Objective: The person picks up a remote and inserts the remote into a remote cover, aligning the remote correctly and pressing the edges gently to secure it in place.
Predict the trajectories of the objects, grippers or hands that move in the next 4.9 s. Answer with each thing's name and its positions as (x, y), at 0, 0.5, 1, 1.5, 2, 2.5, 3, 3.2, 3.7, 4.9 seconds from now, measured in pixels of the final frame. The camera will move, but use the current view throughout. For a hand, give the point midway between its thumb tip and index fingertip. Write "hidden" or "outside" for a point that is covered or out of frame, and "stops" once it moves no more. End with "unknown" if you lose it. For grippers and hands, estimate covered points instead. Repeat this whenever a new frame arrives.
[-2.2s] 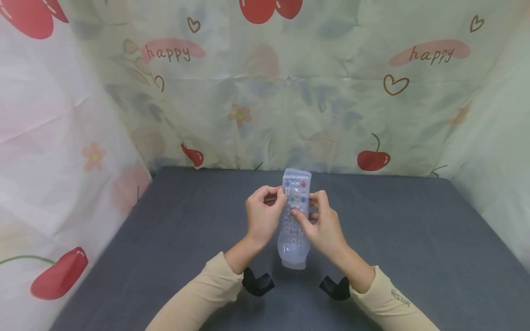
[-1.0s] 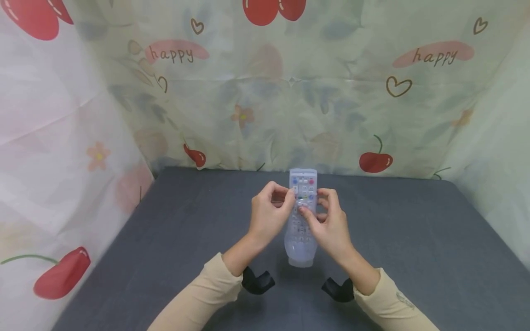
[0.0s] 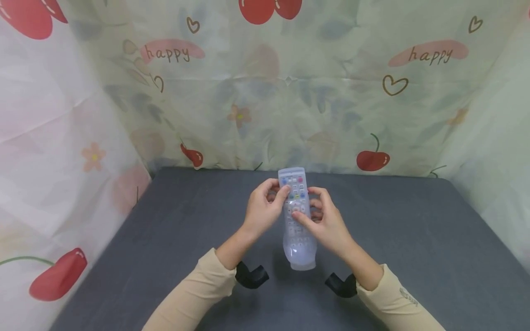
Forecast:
right hand: (298, 201) (297, 205) (307, 192) (307, 193) (311, 200) (309, 200) (302, 199) (296, 201) (300, 201) (300, 201)

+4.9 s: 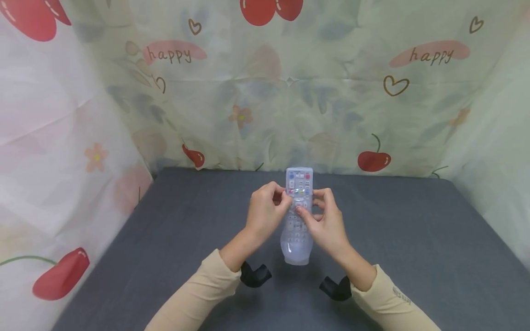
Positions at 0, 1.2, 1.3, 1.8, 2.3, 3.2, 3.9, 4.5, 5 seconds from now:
left hand: (285, 195) (291, 186) (292, 188) (296, 192) (292, 186) (289, 181) (288, 186) (287, 193) (290, 189)
right hand: (301, 201) (304, 197) (307, 192) (310, 199) (311, 203) (295, 201) (301, 201) (301, 201) (304, 197)

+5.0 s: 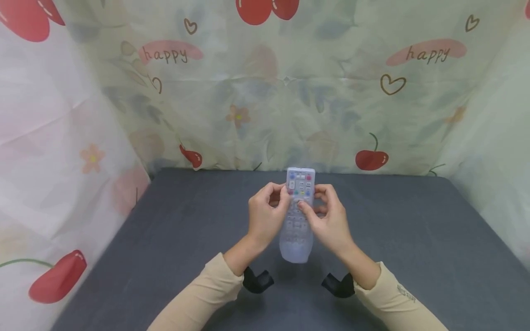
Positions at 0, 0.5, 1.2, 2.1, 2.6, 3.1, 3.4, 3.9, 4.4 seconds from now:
white remote control: (298, 215) (298, 219) (296, 217) (291, 220) (292, 216) (287, 207) (296, 203) (296, 226) (296, 229)
translucent silicone remote cover: (298, 215) (298, 219) (296, 217) (291, 220) (292, 216) (287, 207) (296, 203) (296, 228) (296, 232)
left hand: (287, 189) (293, 187) (294, 188) (293, 188) (289, 182) (278, 178) (272, 180) (287, 204) (290, 205)
right hand: (302, 197) (301, 200) (308, 193) (309, 200) (301, 195) (291, 220) (298, 215) (303, 213) (312, 197)

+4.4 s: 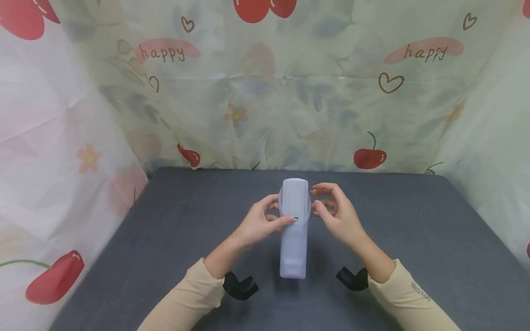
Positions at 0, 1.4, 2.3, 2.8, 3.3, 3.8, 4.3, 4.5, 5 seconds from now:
white remote control: (294, 228) (294, 238) (294, 239) (294, 241) (293, 241) (295, 246) (298, 245) (300, 243) (300, 238)
translucent silicone remote cover: (294, 231) (295, 242) (295, 243) (295, 244) (293, 244) (295, 249) (298, 248) (300, 245) (300, 241)
left hand: (289, 204) (291, 203) (291, 209) (294, 214) (295, 209) (298, 204) (303, 205) (304, 204) (305, 201)
right hand: (311, 196) (300, 216) (302, 217) (300, 220) (305, 214) (308, 202) (313, 194) stops

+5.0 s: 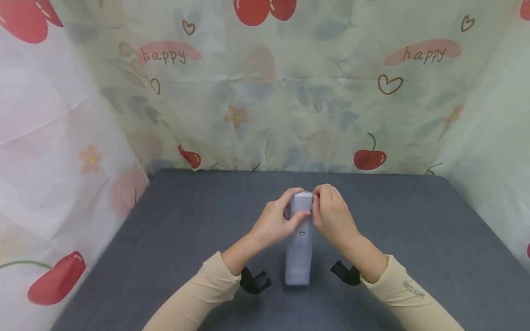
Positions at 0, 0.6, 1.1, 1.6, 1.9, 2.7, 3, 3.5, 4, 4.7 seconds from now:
left hand: (305, 201) (302, 193) (298, 193) (300, 198) (296, 190) (290, 201) (290, 209) (289, 208) (283, 194) (281, 199)
right hand: (313, 196) (308, 194) (302, 192) (302, 196) (306, 194) (306, 197) (303, 202) (301, 203) stops

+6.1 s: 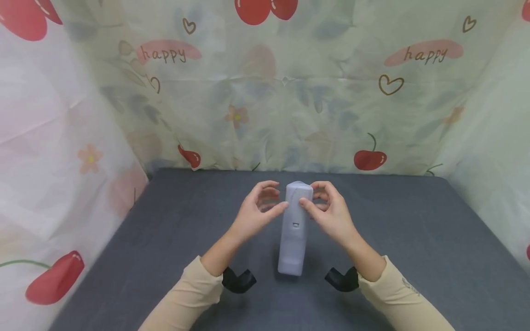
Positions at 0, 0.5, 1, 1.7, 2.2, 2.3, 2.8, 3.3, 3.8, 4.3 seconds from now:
left hand: (283, 194) (290, 202) stops

